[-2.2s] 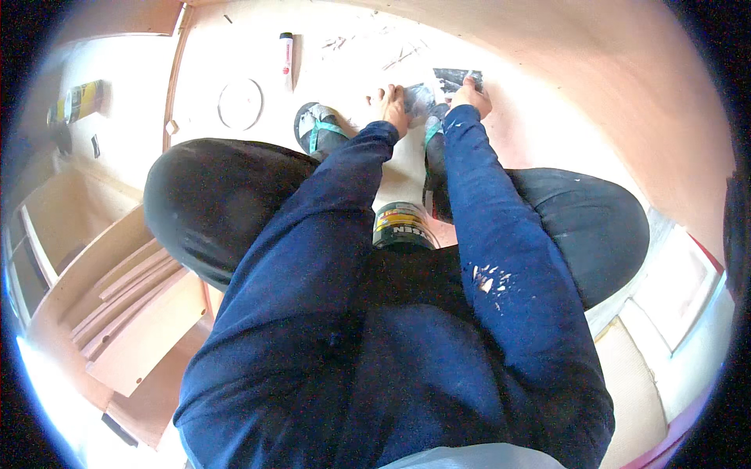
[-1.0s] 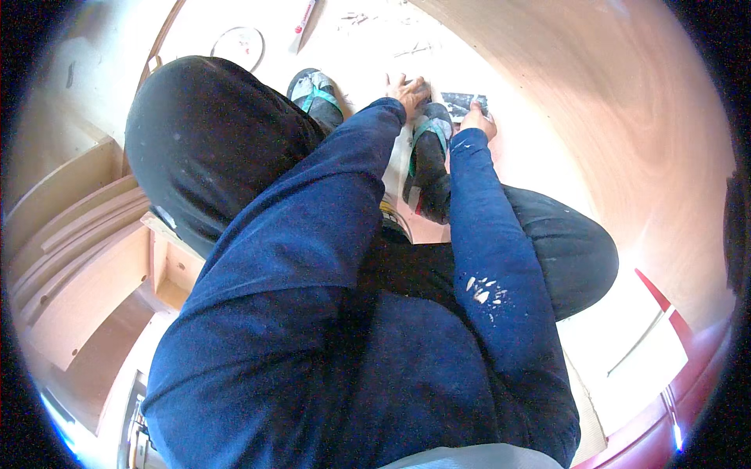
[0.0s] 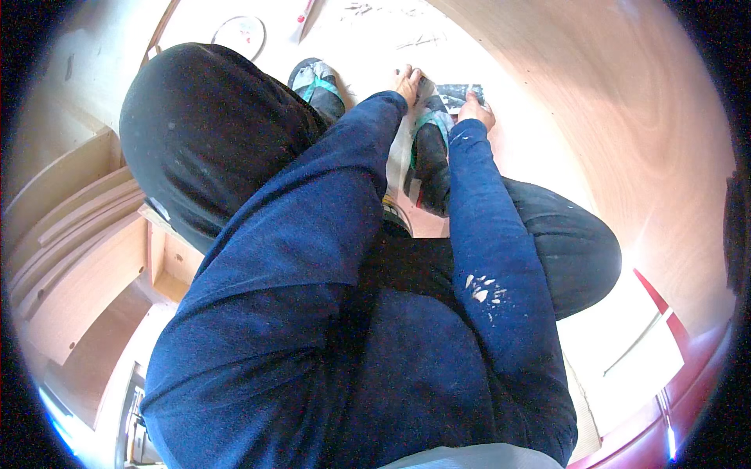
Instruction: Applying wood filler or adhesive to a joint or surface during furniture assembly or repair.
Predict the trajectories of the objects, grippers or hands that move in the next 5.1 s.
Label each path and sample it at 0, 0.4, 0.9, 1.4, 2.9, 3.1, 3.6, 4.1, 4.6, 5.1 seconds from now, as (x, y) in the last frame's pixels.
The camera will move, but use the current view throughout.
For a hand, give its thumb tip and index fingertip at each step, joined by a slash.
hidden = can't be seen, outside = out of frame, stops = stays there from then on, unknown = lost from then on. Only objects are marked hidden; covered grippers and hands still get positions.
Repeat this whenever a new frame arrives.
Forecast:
dark metal scraper blade with filler smears: (460, 97) (442, 92) (417, 96) (421, 100) (438, 71) (429, 80) (421, 91) (435, 68) (416, 91) (434, 73)
grey metal scraper blade with filler smears: (424, 90) (419, 87) (404, 90) (405, 94) (402, 86) (400, 87) (400, 87) (410, 74) (400, 87) (410, 77)
left hand: (412, 100)/(420, 74) (408, 99)/(412, 74) (410, 110)/(401, 118) (408, 108)/(399, 121) (425, 89)/(423, 86) (413, 91)/(409, 90) (409, 108)/(404, 103) (416, 78)/(409, 84) (396, 99)/(391, 107) (415, 80)/(407, 88)
right hand: (468, 93)/(474, 94) (446, 86)/(456, 89) (417, 104)/(427, 109) (419, 104)/(425, 110) (433, 71)/(439, 74) (423, 78)/(429, 81) (417, 92)/(420, 96) (428, 65)/(430, 67) (412, 94)/(416, 98) (428, 72)/(430, 76)

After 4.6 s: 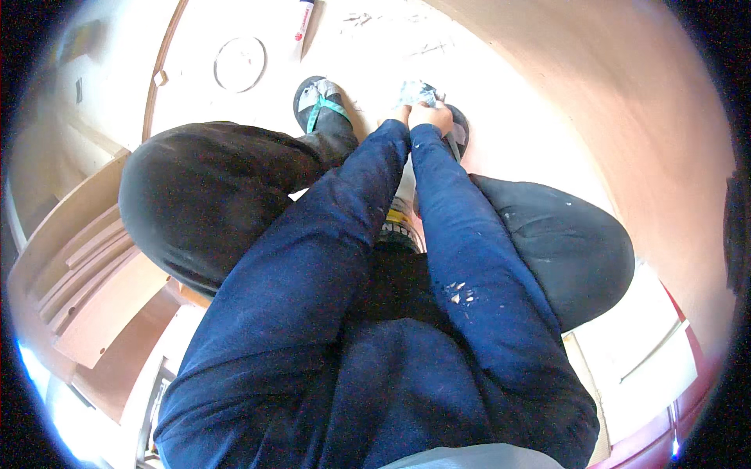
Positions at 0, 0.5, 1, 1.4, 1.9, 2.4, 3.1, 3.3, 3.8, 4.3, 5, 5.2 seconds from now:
dark metal scraper blade with filler smears: (428, 98) (445, 78) (425, 98) (432, 90) (424, 96) (423, 88) (424, 92) (426, 83) (438, 73) (420, 82) (423, 79) (423, 94)
grey metal scraper blade with filler smears: (412, 94) (422, 83) (413, 92) (413, 91) (412, 91) (407, 90) (411, 88) (409, 85) (420, 75) (408, 83) (405, 80) (410, 87)
left hand: (408, 107)/(404, 115) (427, 86)/(420, 93) (408, 108)/(404, 116) (417, 91)/(412, 100) (407, 104)/(403, 113) (408, 92)/(405, 102) (408, 96)/(404, 106) (410, 85)/(407, 97) (421, 78)/(416, 90) (403, 95)/(401, 107) (410, 81)/(407, 93) (408, 96)/(406, 109)
right hand: (424, 102)/(429, 105) (439, 78)/(442, 82) (422, 104)/(426, 110) (430, 86)/(434, 90) (420, 100)/(425, 104) (422, 87)/(426, 90) (420, 92)/(429, 96) (422, 84)/(427, 85) (431, 74)/(432, 76) (418, 87)/(422, 87) (418, 82)/(426, 85) (415, 99)/(425, 104)

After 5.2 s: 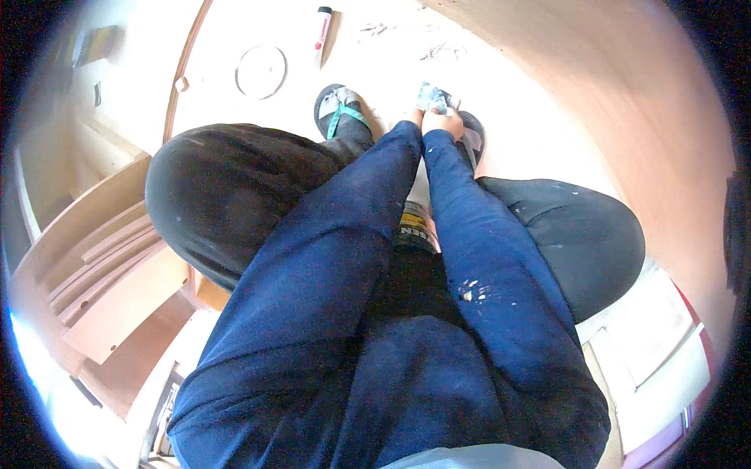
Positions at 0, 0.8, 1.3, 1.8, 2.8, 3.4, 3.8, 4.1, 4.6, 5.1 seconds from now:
dark metal scraper blade with filler smears: (439, 102) (457, 75) (479, 108) (462, 124) (479, 102) (470, 105) (468, 105) (467, 106) (457, 102) (427, 102)
grey metal scraper blade with filler smears: (426, 95) (432, 106) (438, 102) (423, 112) (406, 72) (392, 81) (404, 85) (398, 89) (409, 91) (407, 83)
left hand: (425, 104)/(423, 117) (423, 68)/(426, 81) (428, 110)/(422, 83) (416, 127)/(414, 88) (405, 49)/(449, 66) (368, 54)/(392, 55) (389, 67)/(397, 79) (388, 75)/(393, 90) (428, 90)/(425, 108) (414, 103)/(410, 99)
right hand: (432, 107)/(441, 111) (466, 69)/(469, 72) (492, 104)/(491, 111) (463, 116)/(473, 117) (493, 103)/(490, 98) (484, 101)/(478, 101) (484, 101)/(481, 103) (479, 101)/(477, 104) (458, 100)/(461, 103) (432, 107)/(427, 104)

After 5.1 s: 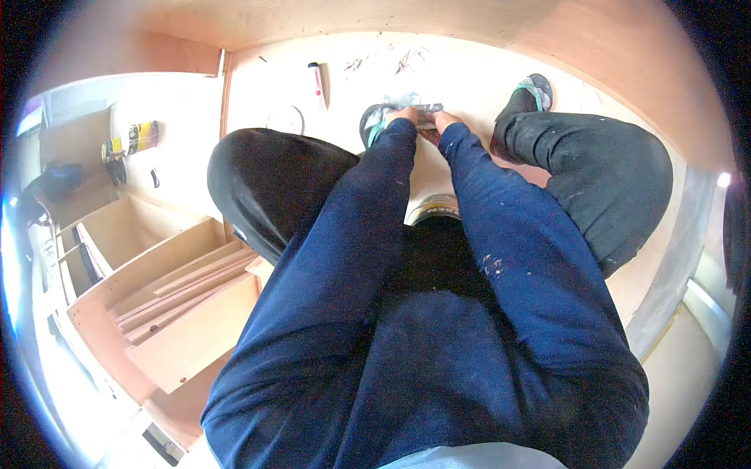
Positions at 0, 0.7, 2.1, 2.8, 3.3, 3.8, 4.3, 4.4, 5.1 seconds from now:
dark metal scraper blade with filler smears: (426, 114) (414, 129) (421, 133) (422, 121) (417, 130) (424, 127) (425, 121) (424, 118) (425, 115)
left hand: (415, 119)/(411, 117) (400, 120)/(391, 131) (406, 128)/(397, 140) (402, 115)/(394, 127) (401, 135)/(396, 137) (405, 127)/(396, 135) (407, 120)/(398, 132) (405, 120)/(398, 132) (414, 122)/(407, 126)
right hand: (431, 116)/(427, 115) (416, 130)/(420, 139) (418, 134)/(426, 140) (416, 119)/(422, 122) (418, 127)/(421, 131) (422, 127)/(427, 129) (421, 121)/(431, 129) (419, 118)/(429, 127) (421, 115)/(425, 119)

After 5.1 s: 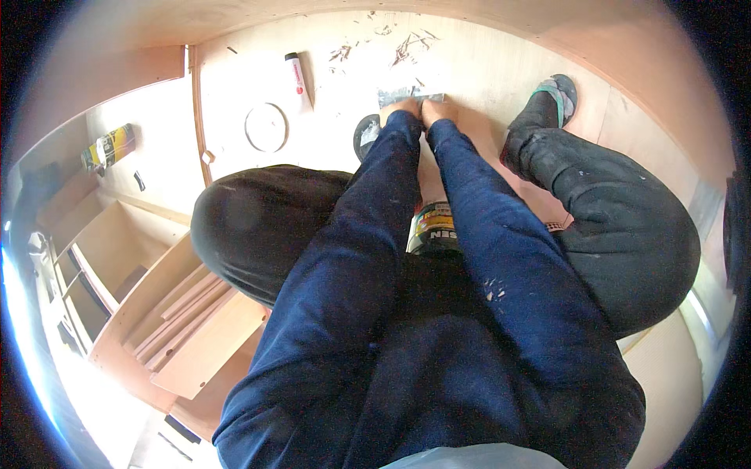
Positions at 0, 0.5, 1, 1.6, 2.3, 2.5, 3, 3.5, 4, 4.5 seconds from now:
dark metal scraper blade with filler smears: (429, 100) (426, 94) (428, 70) (411, 110) (398, 86) (400, 110) (390, 78) (413, 95) (408, 91) (410, 90)
grey metal scraper blade with filler smears: (398, 97) (395, 97) (405, 75) (410, 98) (379, 97) (407, 98) (370, 88) (393, 99) stops
left hand: (417, 108)/(409, 110) (409, 104)/(399, 111) (417, 80)/(412, 80) (395, 116)/(389, 122) (388, 98)/(382, 107) (389, 110)/(381, 113) (380, 90)/(372, 101) (396, 112)/(387, 115) (401, 110)/(394, 108) (403, 109)/(400, 109)
right hand: (425, 101)/(429, 103) (422, 97)/(427, 101) (417, 72)/(424, 74) (404, 116)/(417, 120) (390, 96)/(401, 98) (396, 105)/(406, 108) (384, 85)/(395, 88) (405, 103)/(415, 107) (402, 100)/(408, 98) (404, 94)/(411, 92)

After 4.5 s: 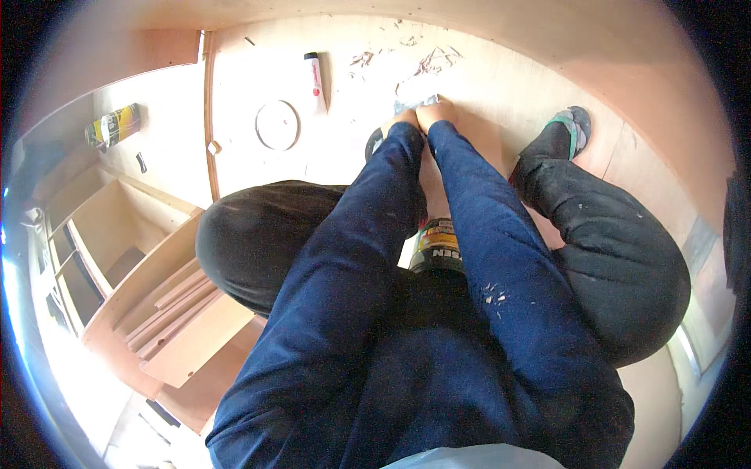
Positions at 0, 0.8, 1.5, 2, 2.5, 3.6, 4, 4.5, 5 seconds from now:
dark metal scraper blade with filler smears: (426, 102) (434, 101) (436, 106) (435, 95) (430, 106) (438, 113) (438, 93) (441, 115) (437, 85)
grey metal scraper blade with filler smears: (405, 106) (409, 107) (410, 108) (409, 104) (411, 104) (418, 105) (415, 98) (415, 107) (411, 89)
left hand: (417, 120)/(413, 119) (427, 118)/(422, 118) (419, 125)/(413, 129) (419, 114)/(417, 114) (420, 123)/(416, 121) (425, 120)/(419, 122) (421, 111)/(418, 111) (425, 125)/(422, 123) (423, 103)/(421, 102)
right hand: (420, 106)/(426, 105) (430, 104)/(434, 101) (426, 110)/(434, 109) (422, 97)/(431, 98) (424, 111)/(431, 110) (429, 114)/(437, 113) (427, 98)/(434, 97) (440, 118)/(444, 120) (431, 93)/(440, 93)

